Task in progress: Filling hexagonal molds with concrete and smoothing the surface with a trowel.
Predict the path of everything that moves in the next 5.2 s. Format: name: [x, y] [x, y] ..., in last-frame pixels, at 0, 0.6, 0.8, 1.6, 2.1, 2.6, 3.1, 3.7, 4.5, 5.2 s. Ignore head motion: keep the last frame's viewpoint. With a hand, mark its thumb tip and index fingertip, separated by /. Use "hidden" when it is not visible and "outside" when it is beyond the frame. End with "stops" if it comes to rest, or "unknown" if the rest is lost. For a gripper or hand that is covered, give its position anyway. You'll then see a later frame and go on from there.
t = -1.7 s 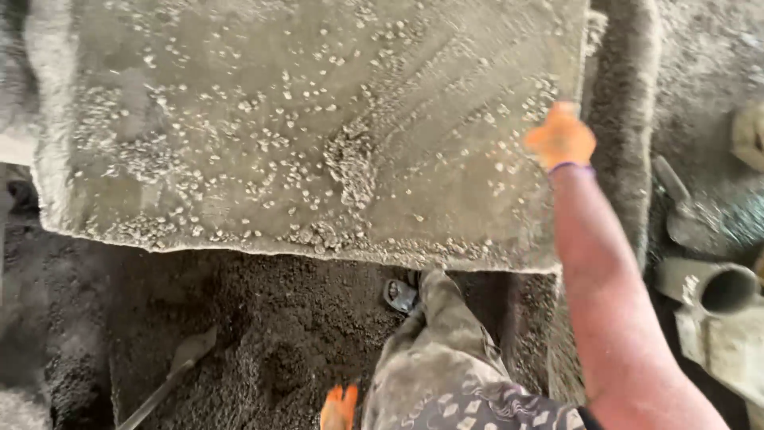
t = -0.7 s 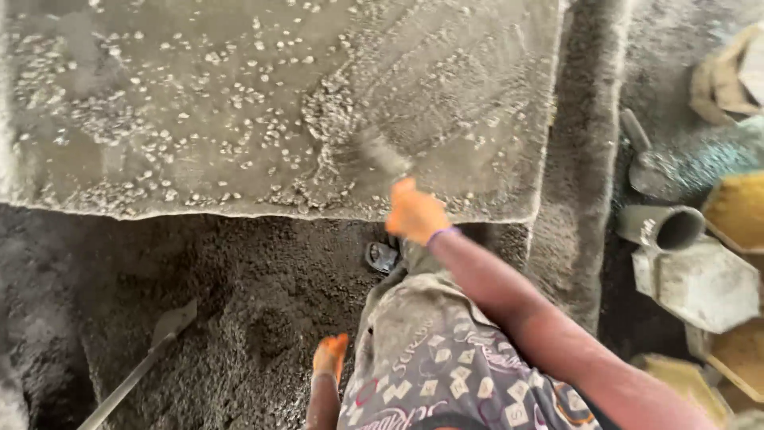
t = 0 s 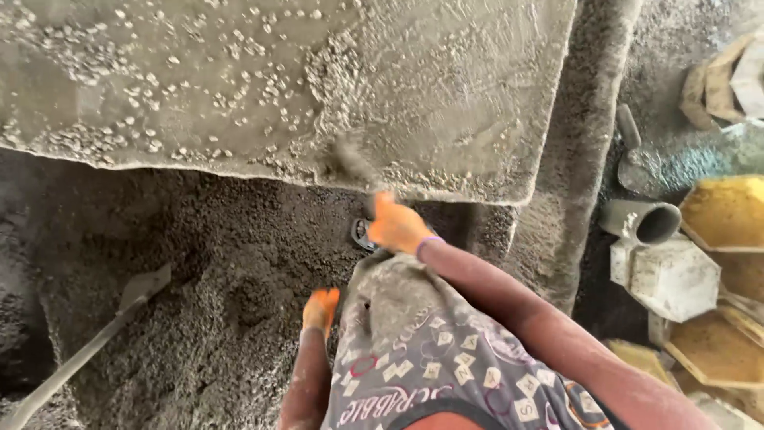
steel trowel: [362, 171] [420, 166] [323, 167] [362, 83] [290, 55] [200, 203] [361, 93] [277, 100] outside [229, 219]
left hand: [337, 294]/[332, 295] [336, 271]/[327, 272] [335, 271]/[330, 274] [313, 269]/[308, 269] [306, 269]/[302, 271] [306, 262]/[304, 263] [305, 262]/[302, 262] [311, 254]/[308, 251] [318, 213]/[311, 222] [306, 203]/[295, 207]
right hand: [389, 213]/[404, 195] [420, 210]/[435, 203] [340, 206]/[350, 192] [381, 147]/[386, 144] [310, 112]/[312, 100] [248, 228]/[252, 207] [362, 148]/[370, 135] [293, 158]/[304, 145] [391, 49]/[405, 36] [267, 245]/[269, 233]

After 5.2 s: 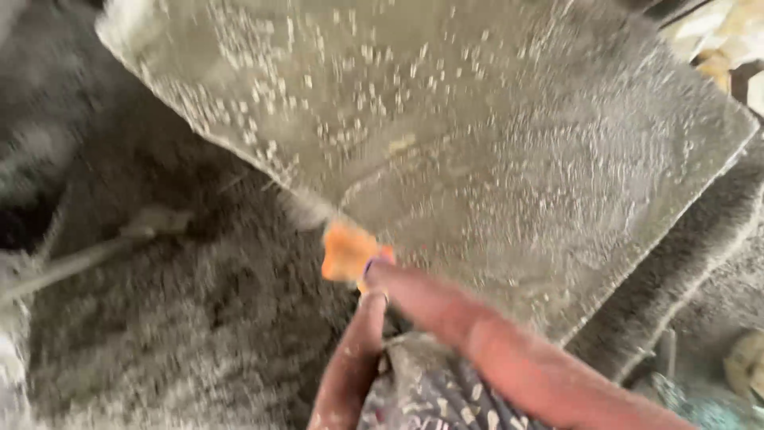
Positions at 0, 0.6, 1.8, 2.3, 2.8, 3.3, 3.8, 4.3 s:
steel trowel: [310, 215] hidden [548, 91] [228, 186] [533, 15] [243, 192] [512, 34] [269, 175]
left hand: [384, 242]/[364, 238] [387, 237]/[369, 239] [357, 210]/[339, 211] [374, 202]/[356, 203] [365, 192]/[353, 196] [367, 196]/[349, 198] [342, 178]/[329, 178] [343, 181]/[328, 178]
right hand: [330, 259]/[335, 248] [646, 174]/[670, 151] [517, 130]/[520, 131] [262, 240]/[272, 218] [510, 72]/[520, 71] [288, 225]/[293, 209] [474, 86]/[480, 87] [321, 215]/[325, 208]

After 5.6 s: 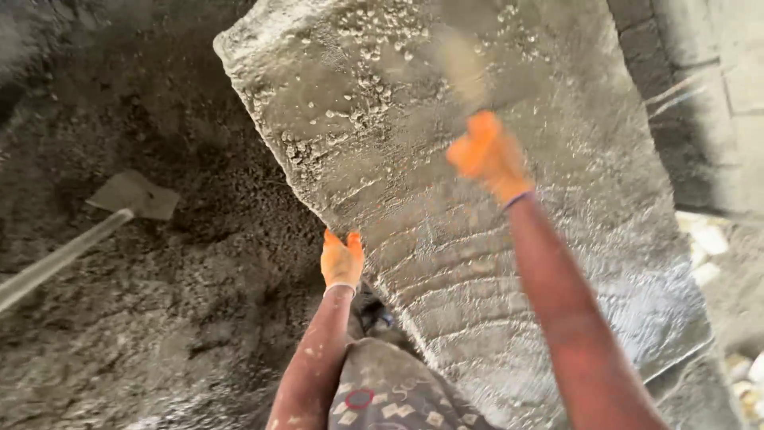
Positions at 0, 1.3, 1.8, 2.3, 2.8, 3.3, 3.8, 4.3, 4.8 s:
steel trowel: [467, 81] [652, 23] [583, 34] [227, 214] [487, 39] [332, 109] [277, 185] [531, 76] [275, 203]
left hand: [355, 233]/[333, 229] [380, 247]/[353, 235] [374, 243]/[349, 224] [365, 241]/[357, 237] [369, 234]/[345, 223] [357, 236]/[335, 223] [366, 209]/[340, 198] [360, 214]/[338, 203] [346, 216]/[326, 208]
right hand: [455, 147]/[469, 137] [614, 71]/[627, 63] [559, 92]/[557, 105] [295, 244]/[289, 219] [460, 108]/[465, 104] [355, 181]/[356, 163] [316, 241]/[323, 208] [488, 125]/[501, 111] [313, 256]/[314, 236]

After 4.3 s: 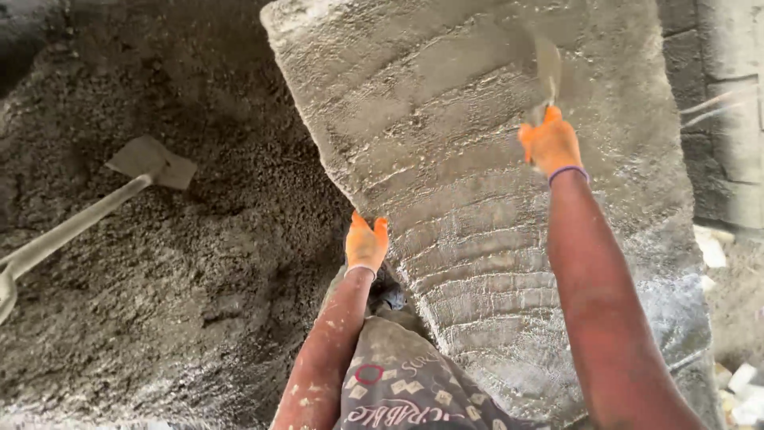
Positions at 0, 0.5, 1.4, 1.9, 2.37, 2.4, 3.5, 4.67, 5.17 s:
steel trowel: [547, 84] [306, 204] [372, 208] [570, 411] outside outside outside outside outside
left hand: [385, 220]/[364, 210] [372, 221]/[353, 215] [380, 266]/[379, 256] [430, 251]/[423, 242] [459, 335]/[460, 324] [459, 340]/[459, 329] outside outside outside
right hand: [507, 131]/[519, 118] [343, 255]/[344, 237] [448, 294]/[439, 264] outside outside outside outside outside outside

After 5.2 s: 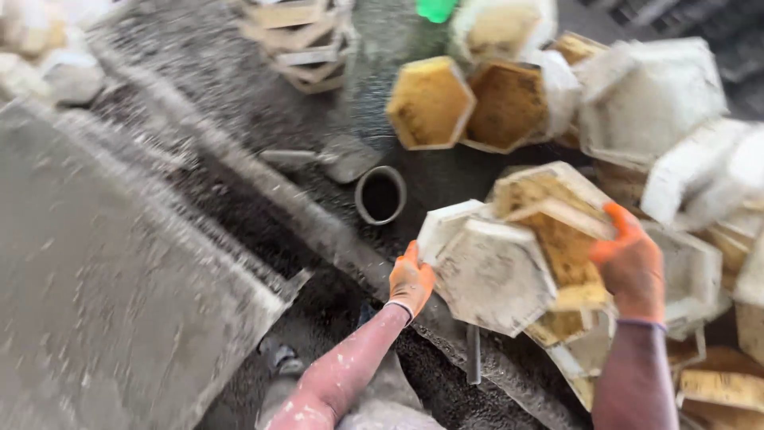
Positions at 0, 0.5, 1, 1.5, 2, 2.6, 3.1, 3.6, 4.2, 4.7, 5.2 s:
white hexagonal mold: [451, 236] [338, 260] outside outside outside outside outside outside outside hidden hidden
white hexagonal mold: [495, 276] [401, 270] [149, 397] outside outside outside outside outside outside hidden hidden
amber hexagonal mold: [561, 245] [391, 207] [219, 321] [244, 335] [248, 339] [209, 368] outside outside outside outside hidden
left hand: [421, 263]/[414, 241] [335, 274]/[332, 267] outside outside outside outside outside outside outside outside [388, 339]/[385, 322]
right hand: [596, 240]/[606, 206] [416, 261]/[407, 247] [228, 319]/[230, 298] [248, 340]/[255, 320] [251, 345]/[259, 327] [211, 373]/[219, 356] outside outside outside outside [498, 280]/[506, 282]

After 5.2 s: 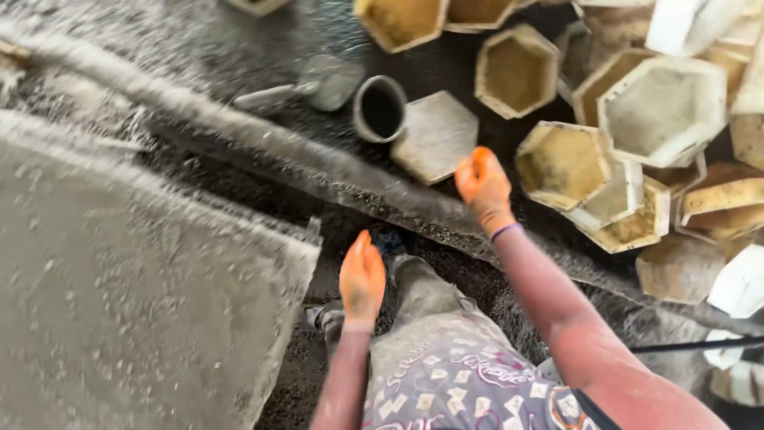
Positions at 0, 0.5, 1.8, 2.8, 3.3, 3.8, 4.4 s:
yellowish hexagonal mold: [433, 137] [468, 121] outside outside outside outside outside
pale yellow hexagonal mold: [517, 72] [555, 55] [311, 261] outside [177, 320] outside outside
left hand: [372, 250]/[364, 236] [424, 140]/[420, 139] outside outside outside outside outside
right hand: [460, 162]/[468, 163] [516, 109]/[518, 101] [386, 286]/[390, 283] outside [218, 286]/[199, 284] [211, 410]/[214, 406] outside

